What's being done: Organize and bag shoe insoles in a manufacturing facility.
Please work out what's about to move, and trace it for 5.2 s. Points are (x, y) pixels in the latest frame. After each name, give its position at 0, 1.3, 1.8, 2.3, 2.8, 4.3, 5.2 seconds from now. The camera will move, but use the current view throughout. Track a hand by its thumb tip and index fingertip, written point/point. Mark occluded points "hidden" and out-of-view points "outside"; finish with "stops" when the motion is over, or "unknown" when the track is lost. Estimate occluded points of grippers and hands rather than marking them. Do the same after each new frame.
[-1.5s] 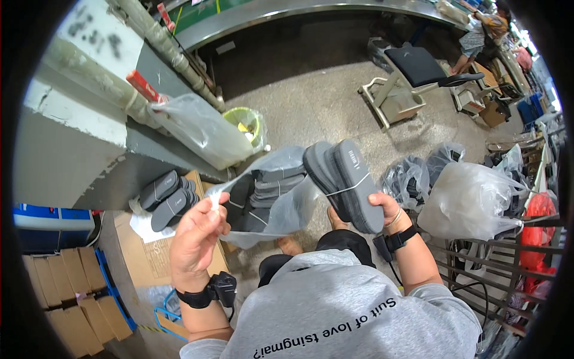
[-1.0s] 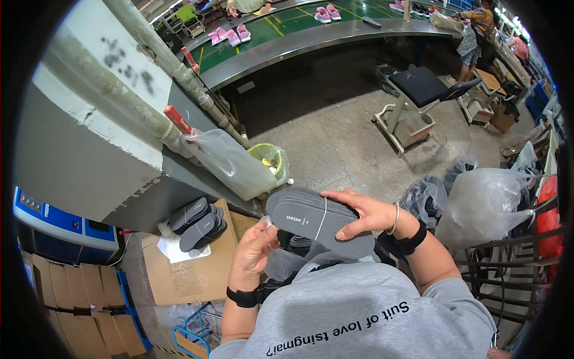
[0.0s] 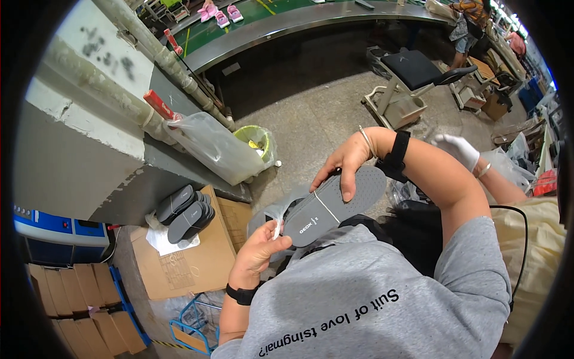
banded bundle of grey insoles: (330, 208) (321, 211) (319, 208) (298, 204) (295, 203) (274, 196) (239, 200)
small translucent bag of insoles: (274, 220) (272, 226) (270, 230) (260, 230) (257, 228) (257, 235) (295, 210)
left hand: (288, 240)/(290, 224) (303, 251)/(302, 230) (301, 251)/(304, 233) (288, 246)/(288, 230) (286, 246)/(285, 227) (288, 243)/(281, 224) (265, 230)/(263, 220)
right hand: (350, 199)/(318, 192) (324, 199)/(306, 205) (322, 197)/(304, 204) (292, 180)/(278, 137) (294, 178)/(295, 149) (298, 233)/(284, 225) (320, 210)/(311, 206)

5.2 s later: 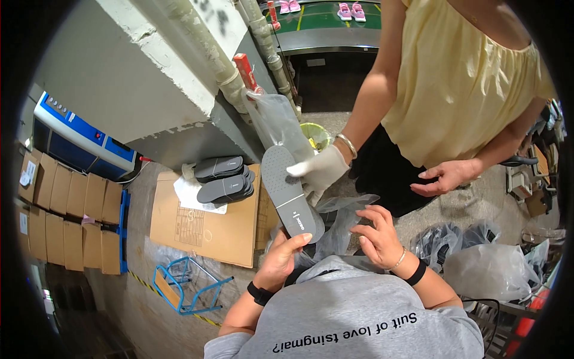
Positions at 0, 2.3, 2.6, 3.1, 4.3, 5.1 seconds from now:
banded bundle of grey insoles: (291, 196) outside stops
small translucent bag of insoles: (339, 229) (332, 220) (333, 220) (333, 220) (330, 226) (311, 230)
left hand: (305, 235)/(304, 224) (317, 232)/(316, 228) (317, 232)/(316, 227) (318, 233)/(316, 228) (316, 235)/(315, 230) (284, 201)/(290, 198)
right hand: (362, 240)/(356, 232) (340, 253)/(340, 247) (340, 253)/(339, 248) (340, 254)/(339, 249) (340, 255)/(339, 251) (348, 261)/(348, 258)

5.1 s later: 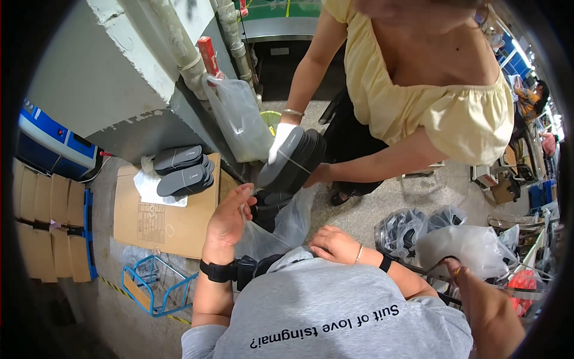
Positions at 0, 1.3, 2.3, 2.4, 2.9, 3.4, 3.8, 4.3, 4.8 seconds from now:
small translucent bag of insoles: (274, 220) (290, 169) (325, 120) stops
left hand: (245, 191)/(251, 188) (239, 170)/(249, 158) (262, 256)/(254, 253) (257, 263)/(251, 259) (254, 272)/(253, 269) (263, 272)/(264, 269) (270, 247)/(267, 250) (286, 252)/(291, 252) (290, 279)/(283, 281)
right hand: (315, 250)/(314, 247) (310, 233)/(303, 220) (347, 248)/(351, 245) (350, 258)/(355, 256) (332, 254)/(335, 254) (337, 245)/(339, 243) (347, 235)/(347, 233) (356, 236)/(357, 235) (346, 225)/(346, 224)

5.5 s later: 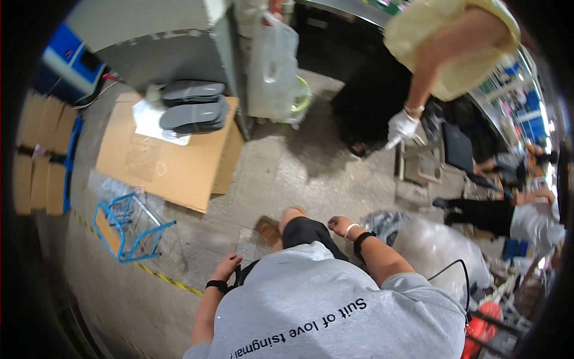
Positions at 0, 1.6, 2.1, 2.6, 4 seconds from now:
left hand: (242, 258)/(240, 264) (294, 213)/(289, 216) (283, 249)/(275, 252) (258, 266)/(252, 262) (206, 288)/(207, 290)
right hand: (328, 227)/(328, 225) (349, 233)/(348, 233) (371, 241)/(371, 240) (357, 243)/(359, 240) (254, 223)/(259, 220)

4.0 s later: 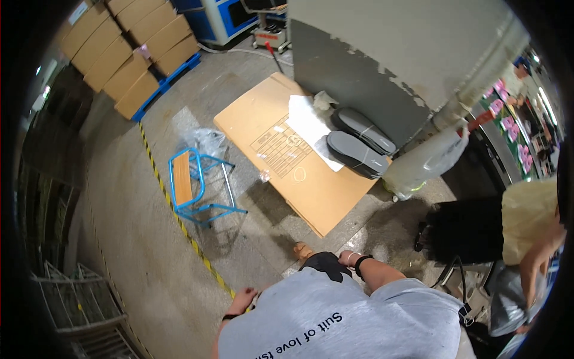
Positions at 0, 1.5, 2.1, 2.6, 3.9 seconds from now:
large clear bag of insoles: (205, 145) (205, 145) (205, 145) (205, 145) (184, 140)
left hand: (255, 296)/(250, 296) (161, 290)/(166, 291) (131, 274)/(135, 277) (117, 199)/(119, 201) (122, 177)/(130, 170)
right hand: (334, 263)/(337, 262) (202, 233)/(211, 229) (152, 213)/(157, 214) (153, 199)/(158, 201) (169, 147)/(171, 146)

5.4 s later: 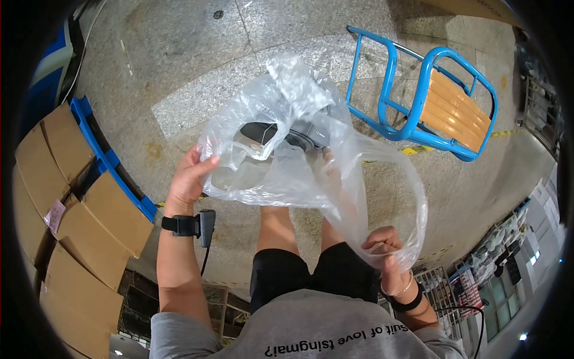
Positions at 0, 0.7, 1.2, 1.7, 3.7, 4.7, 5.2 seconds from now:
large clear bag of insoles: (283, 144) (270, 169) (266, 187) (250, 247) hidden hidden hidden
banded bundle of grey insoles: hidden (282, 142) (279, 178) (274, 300) hidden hidden hidden
left hand: (210, 153)/(217, 143) (148, 204)/(179, 183) (130, 233)/(155, 204) (103, 263)/(118, 233) unknown
right hand: (389, 260)/(370, 262) (442, 296)/(406, 300) (452, 331)/(406, 329) outside unknown

